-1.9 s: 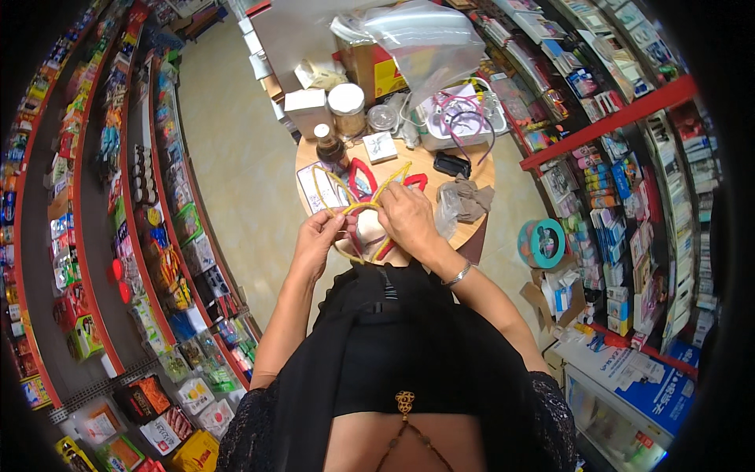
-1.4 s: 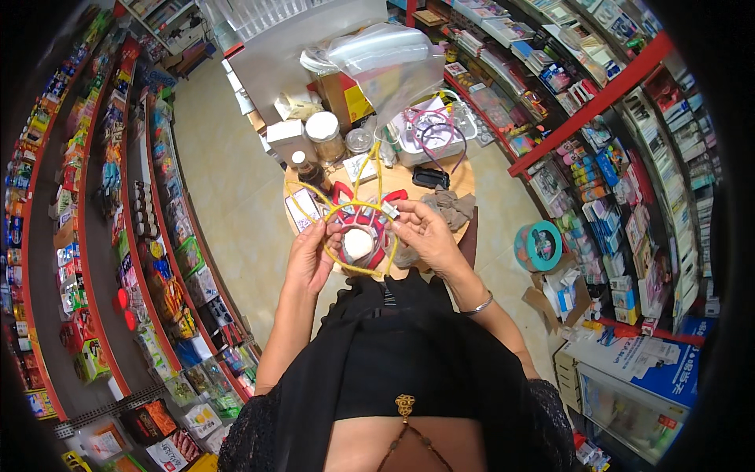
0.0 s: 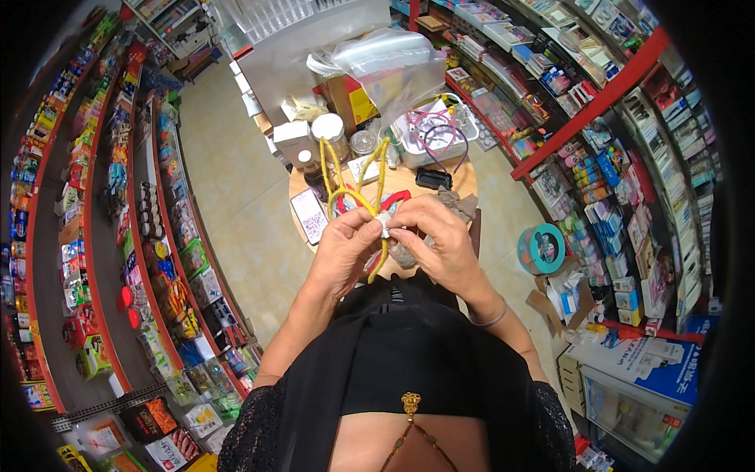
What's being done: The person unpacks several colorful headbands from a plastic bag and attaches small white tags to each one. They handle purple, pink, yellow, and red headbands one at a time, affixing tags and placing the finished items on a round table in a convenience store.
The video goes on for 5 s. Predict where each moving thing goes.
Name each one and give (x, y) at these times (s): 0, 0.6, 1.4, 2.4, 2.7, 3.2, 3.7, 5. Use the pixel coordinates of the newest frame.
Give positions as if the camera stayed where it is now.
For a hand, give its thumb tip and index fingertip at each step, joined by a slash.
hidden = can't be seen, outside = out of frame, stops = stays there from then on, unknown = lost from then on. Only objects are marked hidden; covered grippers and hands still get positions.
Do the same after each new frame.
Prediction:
yellow bunny-ear headband: (357, 198) (370, 204) (361, 212) (346, 203) (344, 199) (337, 194) (335, 193) (339, 210)
left hand: (376, 221)/(382, 218) (382, 228)/(388, 227) (349, 234)/(375, 227) (370, 237)/(376, 219) (380, 235)/(379, 223) (381, 232)/(377, 221) (380, 228)/(376, 219) (323, 231)/(354, 222)
right hand: (398, 234)/(397, 223) (399, 232)/(402, 227) (419, 233)/(422, 234) (416, 239)/(420, 238) (419, 234)/(423, 237) (421, 230)/(421, 224) (418, 232)/(419, 224) (387, 254)/(360, 233)

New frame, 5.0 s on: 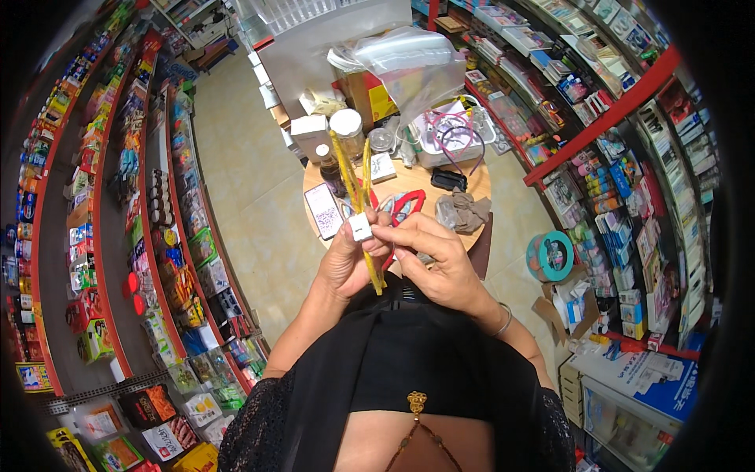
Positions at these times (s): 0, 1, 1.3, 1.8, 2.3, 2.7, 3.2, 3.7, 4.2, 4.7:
left hand: (342, 225)/(372, 218) (353, 236)/(382, 226) (366, 243)/(392, 229) (374, 245)/(394, 222) (378, 242)/(396, 224) (380, 239)/(395, 220) (381, 235)/(395, 221) unknown
right hand: (404, 252)/(379, 229) (406, 259)/(391, 232) (422, 244)/(426, 237) (401, 252)/(403, 245) (406, 247)/(404, 242) (404, 247)/(404, 238) (402, 240)/(401, 233) (405, 237)/(405, 230) stops

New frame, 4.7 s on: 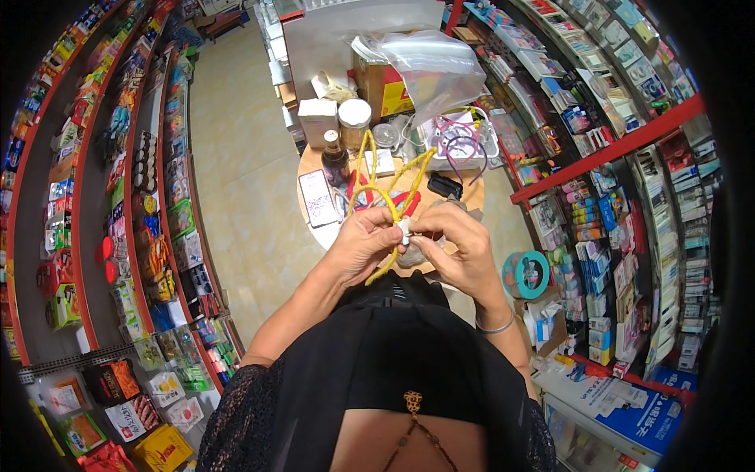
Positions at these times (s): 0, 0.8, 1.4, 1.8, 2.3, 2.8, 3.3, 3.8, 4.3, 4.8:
yellow bunny-ear headband: (387, 198) (393, 197) (399, 194) (472, 142) (462, 136) stops
pale pink bunny-ear headband: hidden hidden hidden (363, 220) (363, 220) (366, 220) (381, 198) (393, 201) (384, 192) (368, 191)
left hand: (400, 230)/(403, 224) (398, 227)/(399, 222) (405, 212)/(403, 204) (330, 249)/(330, 245) (338, 246)/(330, 239) (347, 230)/(349, 227) (348, 216)/(355, 212) (379, 218)/(383, 211) (403, 231)/(396, 210) (400, 230)/(398, 210)
right hand: (419, 240)/(421, 231) (414, 235)/(417, 227) (420, 228)/(413, 228) (483, 164)/(479, 164) (480, 161)/(480, 160) (447, 235)/(442, 230) (419, 221)/(405, 210) (416, 234)/(409, 211) (420, 237)/(425, 208) (414, 236)/(413, 222)

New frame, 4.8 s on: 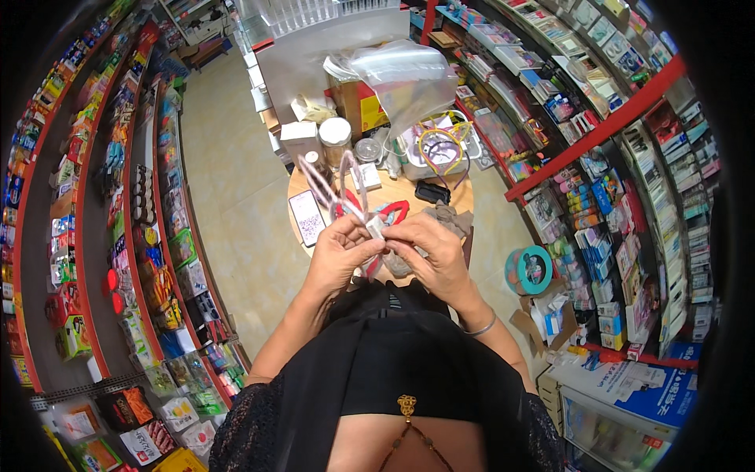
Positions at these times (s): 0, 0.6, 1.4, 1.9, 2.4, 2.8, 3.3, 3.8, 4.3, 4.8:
pale pink bunny-ear headband: (347, 206) (376, 211) (383, 220) (385, 219) (388, 220) (390, 217) (391, 210) (393, 207) (391, 209) (375, 197)
left hand: (381, 241)/(378, 222) (386, 232)/(394, 231) (388, 236)/(401, 239) (387, 235)/(401, 236) (397, 239)/(405, 243) (397, 238)/(403, 246) (398, 239)/(403, 245) (398, 238)/(405, 240) (396, 239)/(405, 241) (390, 230)/(393, 227)
right hand: (395, 245)/(391, 232) (403, 230)/(407, 225) (406, 238)/(412, 231) (406, 246)/(409, 236) (406, 243)/(412, 234) (404, 245)/(412, 236) (407, 243)/(415, 237) (407, 243)/(414, 236) (406, 242)/(414, 236) (403, 233)/(408, 224)

